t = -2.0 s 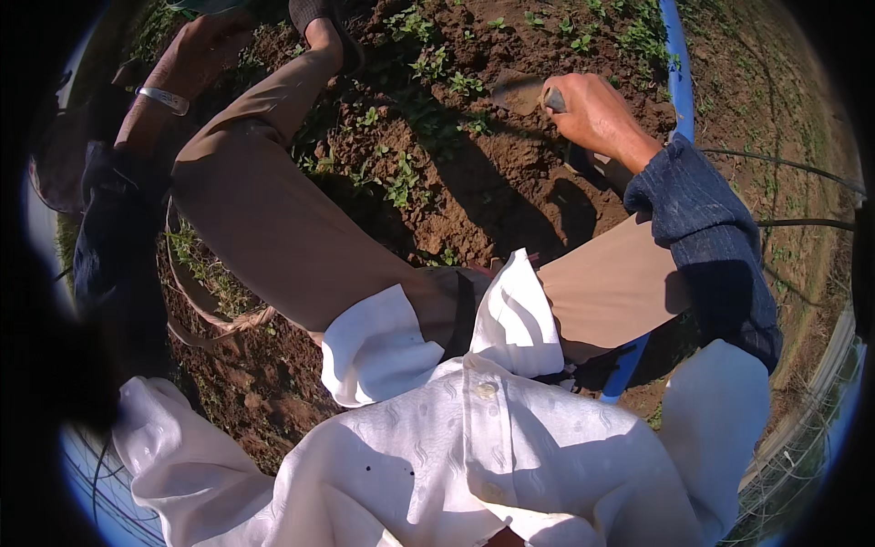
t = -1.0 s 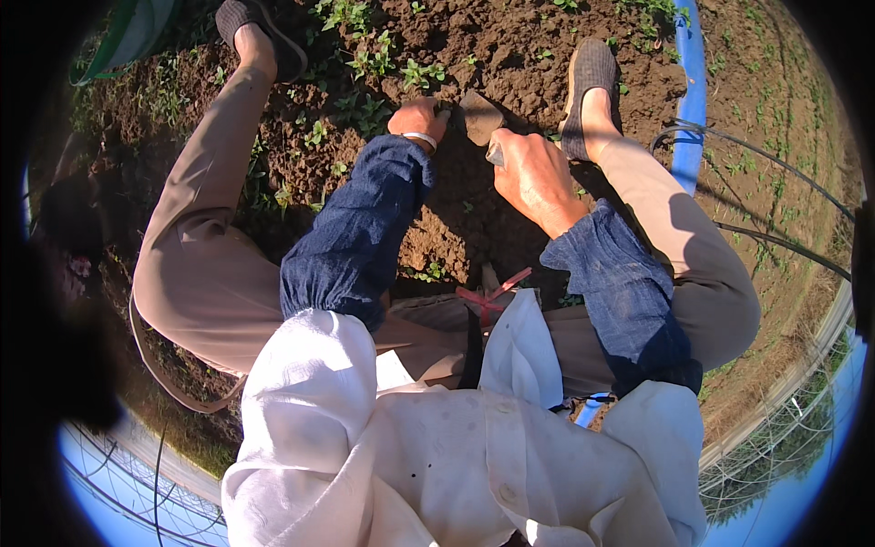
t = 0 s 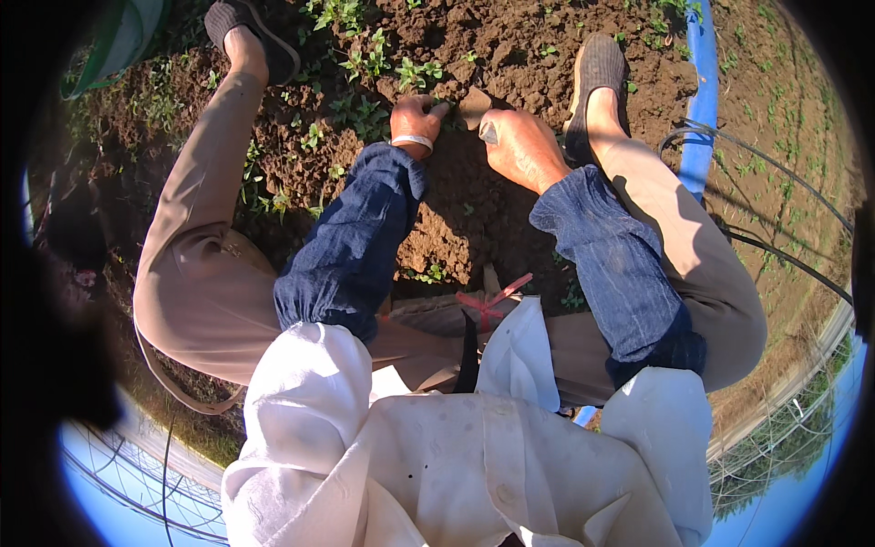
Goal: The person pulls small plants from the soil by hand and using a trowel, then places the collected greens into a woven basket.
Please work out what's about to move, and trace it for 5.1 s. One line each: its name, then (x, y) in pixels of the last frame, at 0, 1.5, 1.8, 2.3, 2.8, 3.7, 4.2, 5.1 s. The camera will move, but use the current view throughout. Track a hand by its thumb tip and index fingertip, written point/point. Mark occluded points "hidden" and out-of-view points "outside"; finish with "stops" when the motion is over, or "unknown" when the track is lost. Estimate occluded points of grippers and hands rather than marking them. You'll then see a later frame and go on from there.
small metal hand trowel: (479, 115) (495, 112) (470, 106) (432, 94) (439, 115) (444, 109) (428, 83) (398, 91)
bunch of small green plants with roots: hidden hidden hidden hidden (411, 78) (344, 73) (304, 47) (387, 50)
left hand: (448, 105)/(435, 102) (429, 108)/(423, 110) (415, 78)/(392, 67) (428, 76)/(417, 62) (416, 81)/(408, 70) (358, 64)/(353, 59) (310, 43)/(313, 48) (393, 63)/(376, 67)
right hand: (495, 137)/(492, 133) (524, 129)/(517, 126) (501, 136)/(496, 125) (443, 109)/(444, 106) (449, 152)/(446, 137) (460, 129)/(466, 132) (444, 104)/(447, 104) (401, 100)/(404, 105)

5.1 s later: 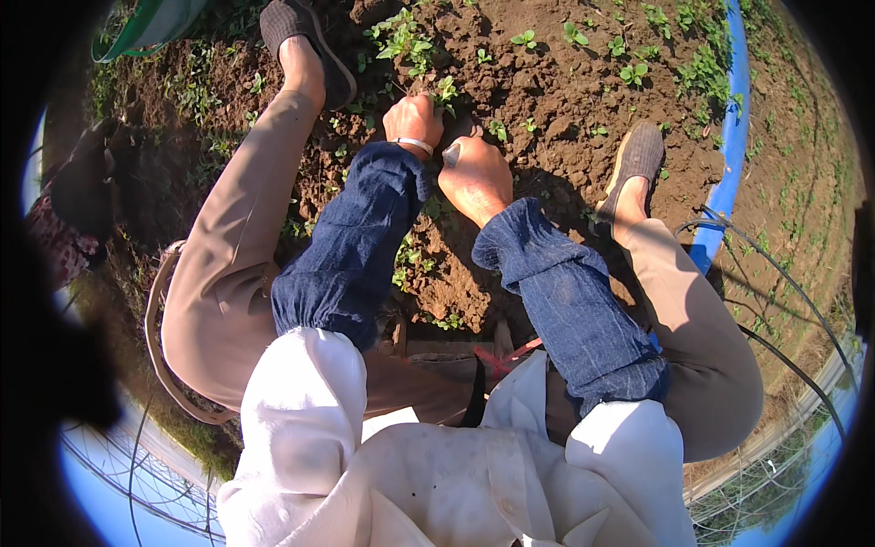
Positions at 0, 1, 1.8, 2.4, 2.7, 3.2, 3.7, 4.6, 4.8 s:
small metal hand trowel: (453, 150) (474, 148) (463, 151) (492, 180) (488, 193) (483, 202) (481, 195) (498, 215) (501, 255)
bunch of small green plants with roots: (440, 96) (431, 90) (408, 109) (382, 88) (372, 136) (432, 156) (443, 155) (427, 155) (419, 168)
left hand: (444, 111)/(426, 111) (431, 105)/(411, 110) (423, 103)/(417, 109) (379, 64)/(377, 55) (371, 120)/(381, 119) (446, 171)/(427, 149) (447, 167)/(436, 151) (433, 158)/(429, 150) (448, 194)/(448, 181)
right hand: (454, 162)/(455, 166) (467, 163)/(470, 163) (457, 164)/(459, 164) (503, 206)/(503, 198) (500, 222)/(502, 214) (497, 229)/(496, 223) (483, 230)/(481, 222) (505, 227)/(512, 231) (508, 272)/(511, 268)

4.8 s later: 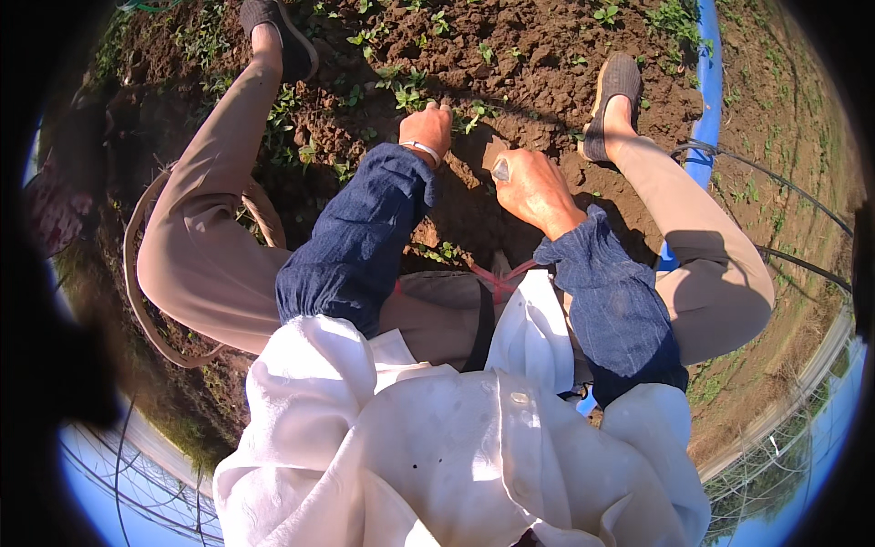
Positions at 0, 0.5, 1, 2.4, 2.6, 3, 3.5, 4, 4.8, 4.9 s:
small metal hand trowel: (496, 159) (464, 157) (477, 166) (467, 96) (462, 97) (446, 98) (442, 112) (463, 110) (450, 98) (452, 95)
bunch of small green plants with roots: (414, 101) (451, 132) (451, 129) (402, 88) (376, 83) (412, 81) (412, 78) (383, 84) (404, 93) (405, 92)
left hand: (443, 125)/(443, 115) (444, 138)/(438, 135) (445, 138)/(440, 129) (397, 104)/(393, 89) (371, 81)/(367, 83) (423, 94)/(389, 91) (420, 92)/(405, 89) (391, 84)/(388, 84) (424, 106)/(396, 107) (419, 108)/(398, 107)
right hand: (505, 174)/(507, 173) (472, 169)/(469, 163) (485, 193)/(482, 184) (495, 128)/(487, 114) (487, 129)/(483, 119) (466, 112)/(460, 108) (457, 114)/(457, 112) (477, 119)/(467, 111) (470, 103)/(462, 95) (471, 99)/(460, 91)

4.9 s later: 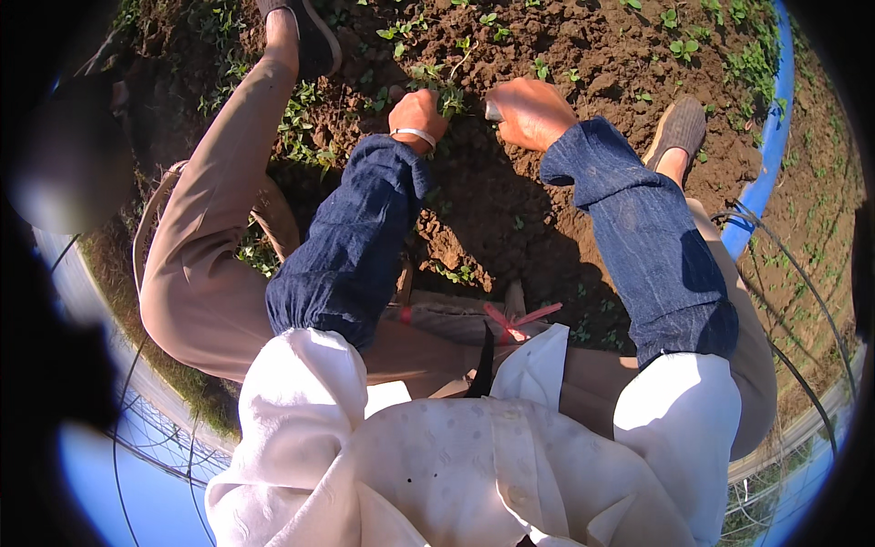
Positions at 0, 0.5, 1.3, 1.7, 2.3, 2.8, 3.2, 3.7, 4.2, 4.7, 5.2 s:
small metal hand trowel: (492, 111) (507, 113) (504, 99) (490, 97) (480, 101) (461, 95) (486, 104) (469, 96) (446, 64) (392, 46) (429, 72)
bunch of small green plants with roots: (440, 92) (418, 92) (406, 90) (453, 94) (368, 87) (434, 83) (423, 87) (345, 76) (389, 76) (397, 37) (408, 35)
left hand: (454, 113)/(430, 106) (435, 103)/(427, 102) (423, 90)/(415, 92) (461, 106)/(451, 89) (383, 87)/(372, 81) (427, 97)/(424, 80) (430, 91)/(423, 89) (360, 69)/(358, 65) (396, 78)/(390, 77) (398, 50)/(387, 37) (404, 44)/(403, 32)
right hand: (513, 119)/(502, 108) (526, 120)/(516, 113) (506, 104)/(514, 108) (493, 104)/(504, 108) (517, 123)/(514, 119) (477, 102)/(476, 101) (494, 111)/(495, 109) (488, 106)/(490, 107) (481, 90)/(478, 85) (411, 54)/(413, 48) (437, 81)/(438, 81)

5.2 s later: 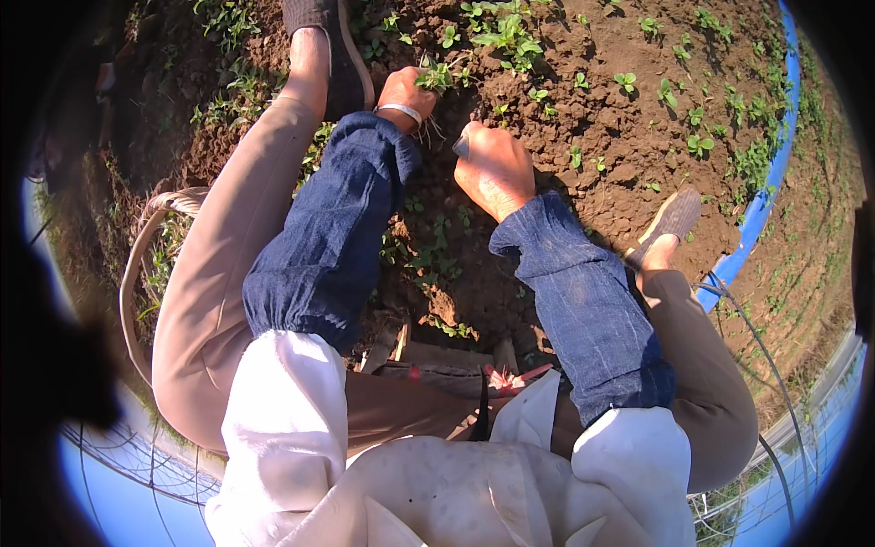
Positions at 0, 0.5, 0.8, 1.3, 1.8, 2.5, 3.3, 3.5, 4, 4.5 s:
small metal hand trowel: (465, 139) (471, 144) (482, 142) (449, 127) (487, 134) (592, 101) (559, 83) (575, 89) stops
bunch of small green plants with roots: (435, 79) (399, 78) (435, 70) (475, 76) (412, 64) (486, 36) (478, 30) (477, 26) (488, 28) (476, 27)
left hand: (430, 90)/(430, 74) (422, 76)/(421, 72) (421, 81)/(414, 65) (462, 92)/(457, 81) (435, 68)/(435, 63) (498, 55)/(493, 39) (489, 51)/(473, 37) (504, 49)/(483, 40) (503, 44)/(479, 38) (495, 39)/(478, 33)
right hand: (473, 153)/(473, 151) (482, 159)/(483, 155) (479, 175)/(476, 164) (458, 149)/(460, 142) (482, 164)/(482, 157) (617, 145)/(613, 137) (566, 92)/(568, 92) (578, 97)/(580, 96) (565, 91)/(561, 86) (574, 92)/(572, 91)

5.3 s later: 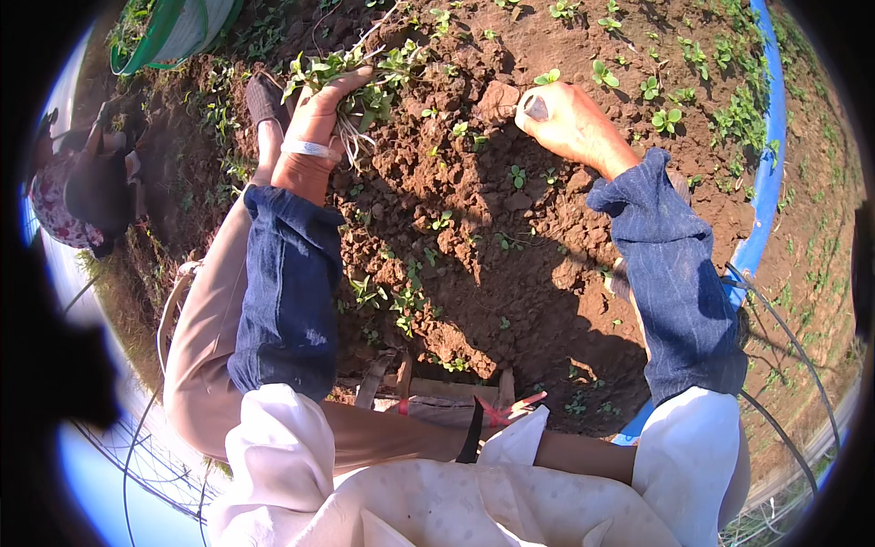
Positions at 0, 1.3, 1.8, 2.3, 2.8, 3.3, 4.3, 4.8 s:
small metal hand trowel: (510, 104) (511, 68) (459, 60) (509, 75) (499, 73) (490, 54) (440, 53) (429, 75)
bunch of small green plants with roots: (336, 82) (425, 97) (457, 35) (458, 41) (383, 42) (378, 139) (412, 56) (425, 61)
left hand: (355, 77)/(364, 69) (449, 108)/(447, 85) (459, 50)/(450, 42) (446, 53)/(442, 40) (407, 60)/(409, 48) (388, 136)/(389, 121) (413, 71)/(405, 67) (418, 75)/(408, 70)
right hand: (523, 120)/(529, 119) (528, 85)/(526, 74) (478, 71)/(477, 68) (509, 89)/(509, 84) (520, 90)/(514, 83) (514, 83)/(507, 76) (451, 45)/(460, 49) (440, 88)/(442, 82)

